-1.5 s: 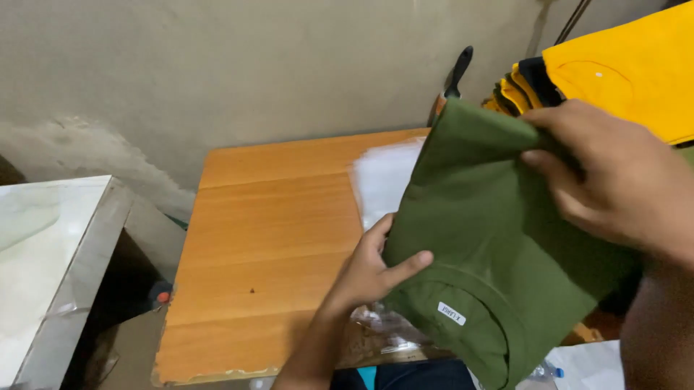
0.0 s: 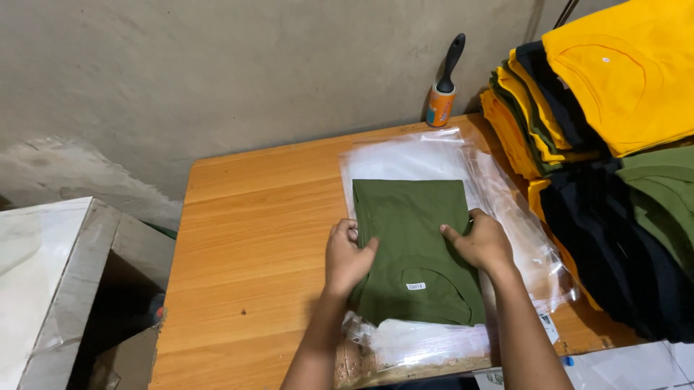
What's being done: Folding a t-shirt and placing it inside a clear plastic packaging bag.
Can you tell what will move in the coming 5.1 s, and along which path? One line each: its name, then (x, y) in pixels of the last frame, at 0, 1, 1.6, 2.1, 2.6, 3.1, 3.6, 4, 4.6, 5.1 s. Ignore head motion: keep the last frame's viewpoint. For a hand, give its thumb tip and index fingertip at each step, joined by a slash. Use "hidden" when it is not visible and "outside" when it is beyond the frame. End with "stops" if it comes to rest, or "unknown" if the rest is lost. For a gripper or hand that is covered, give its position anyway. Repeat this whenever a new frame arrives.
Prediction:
olive green t-shirt: (414, 249) (419, 251) (450, 287) (452, 300) (439, 319) (478, 318) (562, 311) (571, 317) (584, 317) (577, 319)
clear plastic bag: hidden hidden (415, 206) (415, 206) (415, 206) (415, 206) (428, 255) (432, 250) (434, 257) (409, 279)
left hand: (376, 244)/(361, 230) (369, 239)/(360, 211) (465, 299)/(454, 223) (466, 292)/(468, 246) (431, 259)/(411, 216) (447, 256)/(435, 220) (425, 298)/(424, 297) (416, 263)/(414, 256) (383, 295)/(404, 309) (299, 248)/(313, 236)
right hand: (442, 229)/(466, 223) (442, 231)/(442, 215) (463, 270)/(450, 240) (461, 309)/(450, 272) (460, 350)/(440, 299) (486, 305)/(478, 287) (593, 290)/(590, 271) (598, 301)/(591, 285) (611, 306)/(611, 285) (604, 305)/(603, 283)

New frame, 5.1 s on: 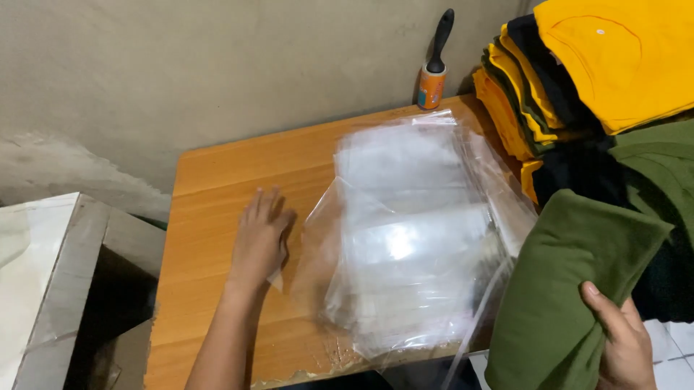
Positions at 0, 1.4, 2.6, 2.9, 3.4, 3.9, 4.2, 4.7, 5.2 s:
olive green t-shirt: (564, 301) (496, 316) (441, 319) (429, 309) (430, 308) (417, 323) (435, 302) (417, 304) (411, 305)
clear plastic bag: (396, 265) (386, 213) (359, 233) (360, 239) (375, 236) (374, 235) (377, 229) (383, 250) (390, 255)
left hand: (286, 237)/(300, 225) (381, 232)/(393, 225) (364, 230)/(374, 204) (382, 254)/(402, 225) (400, 266)/(420, 231) (384, 256)/(401, 220) (366, 254)/(382, 214) (374, 254)/(366, 234) (378, 266)/(340, 225)
right hand: (591, 287)/(591, 264) (509, 296)/(499, 282) (424, 294)/(418, 244) (416, 266)/(404, 229) (429, 275)/(419, 254) (407, 289)/(396, 265) (432, 275)/(418, 264) (438, 294)/(434, 271) (430, 287)/(421, 268)

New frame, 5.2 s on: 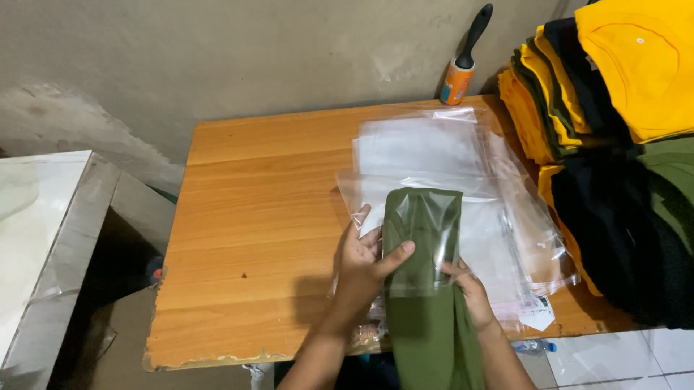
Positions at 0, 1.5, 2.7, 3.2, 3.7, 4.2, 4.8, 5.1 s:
olive green t-shirt: (427, 290) (432, 304) (456, 244) (446, 258) (436, 252) (424, 271) (441, 280) (438, 260)
clear plastic bag: (425, 233) (417, 202) (453, 254) (446, 267) (441, 253) (429, 276) (440, 285) (438, 268)
left hand: (408, 245)/(366, 205) (414, 243)/(390, 206) (474, 342)/(461, 276) (396, 235)/(396, 245) (385, 216)/(385, 224) (367, 214)/(373, 220) (371, 221)/(376, 225) (360, 217)/(366, 218)
right hand: (442, 278)/(434, 258) (431, 265)/(413, 244) (465, 208)/(446, 214) (455, 222)/(449, 208) (421, 217)/(424, 195) (440, 274)/(421, 236) (412, 280)/(411, 241) (393, 231)/(399, 194)

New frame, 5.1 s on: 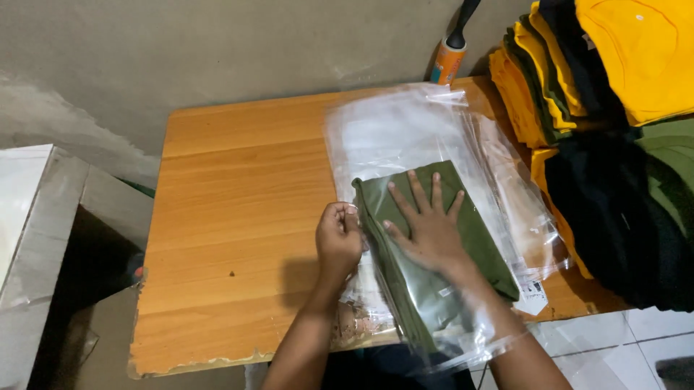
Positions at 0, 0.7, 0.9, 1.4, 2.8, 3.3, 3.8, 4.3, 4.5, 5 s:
olive green t-shirt: (434, 251) (438, 228) (440, 228) (441, 224) (435, 225) (435, 227) (420, 229) (418, 229) (407, 232) (391, 235)
clear plastic bag: (434, 260) (439, 239) (440, 239) (441, 234) (438, 233) (437, 232) (423, 235) (421, 237) (410, 240) (393, 245)
left hand: (352, 210)/(358, 211) (349, 209)/(354, 206) (356, 211)/(358, 205) (353, 211)/(348, 202) (395, 217)/(379, 174) (390, 221)/(380, 170) (404, 307)/(399, 288) (397, 319)/(412, 308) (358, 315)/(377, 299) (313, 300)/(320, 280)
right hand: (387, 223)/(392, 184) (364, 219)/(359, 198) (369, 217)/(366, 192) (375, 230)/(362, 203) (435, 310)/(459, 213) (438, 322)/(470, 232) (542, 257)/(549, 253) (503, 250)/(499, 258) (490, 266)/(484, 275) (470, 279)/(475, 304)

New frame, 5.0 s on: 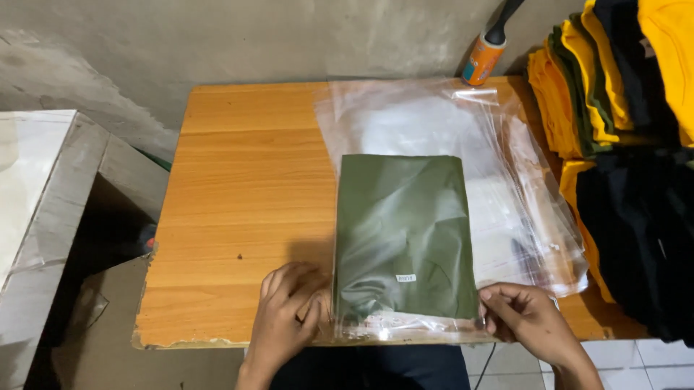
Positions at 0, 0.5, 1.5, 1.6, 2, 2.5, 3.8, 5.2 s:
olive green t-shirt: (403, 236) (406, 239) (395, 207) (390, 203) (403, 218) (355, 234) (353, 231) (169, 135)
clear plastic bag: (404, 246) (408, 249) (421, 209) (413, 207) (418, 217) (354, 229) (350, 225) (136, 139)
left hand: (316, 295)/(325, 275) (335, 298)/(337, 292) (288, 88)/(312, 85) (273, 85)/(296, 76) (165, 112)/(199, 97) (297, 149)/(272, 128) (309, 183)/(290, 163) (153, 224)/(176, 173)
right hand: (482, 289)/(484, 316) (479, 306)/(480, 298) (521, 201)/(519, 143) (507, 188)/(508, 154) (592, 129)/(604, 120) (452, 213)/(464, 195) (423, 266)/(431, 247) (427, 275)/(435, 251)

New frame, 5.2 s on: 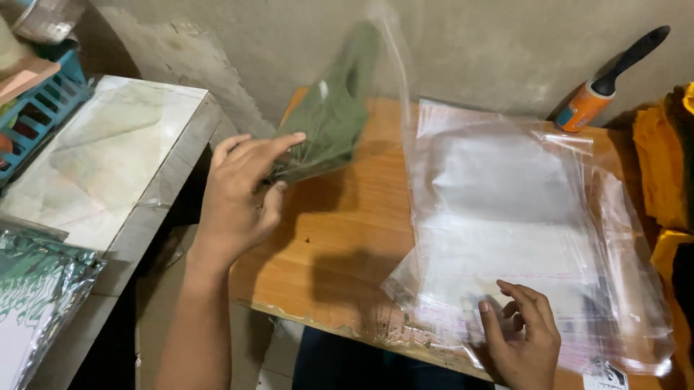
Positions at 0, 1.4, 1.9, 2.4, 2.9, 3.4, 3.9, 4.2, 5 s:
olive green t-shirt: (325, 119) (303, 188) (325, 177) (383, 175) stops
clear plastic bag: (336, 114) (304, 196) (334, 186) (447, 183) stops
olive green t-shirt: hidden hidden outside outside outside outside outside (526, 283) (474, 254)
left hand: (273, 189)/(306, 151) (331, 235)/(313, 187) (349, 221)/(322, 176) (480, 288)/(480, 263) (590, 322)/(602, 307) outside (656, 332)/(646, 262) (458, 285)/(462, 269) (428, 238)/(406, 211)
right hand: (486, 305)/(499, 284) (485, 310)/(498, 289) (603, 332)/(619, 313) unknown

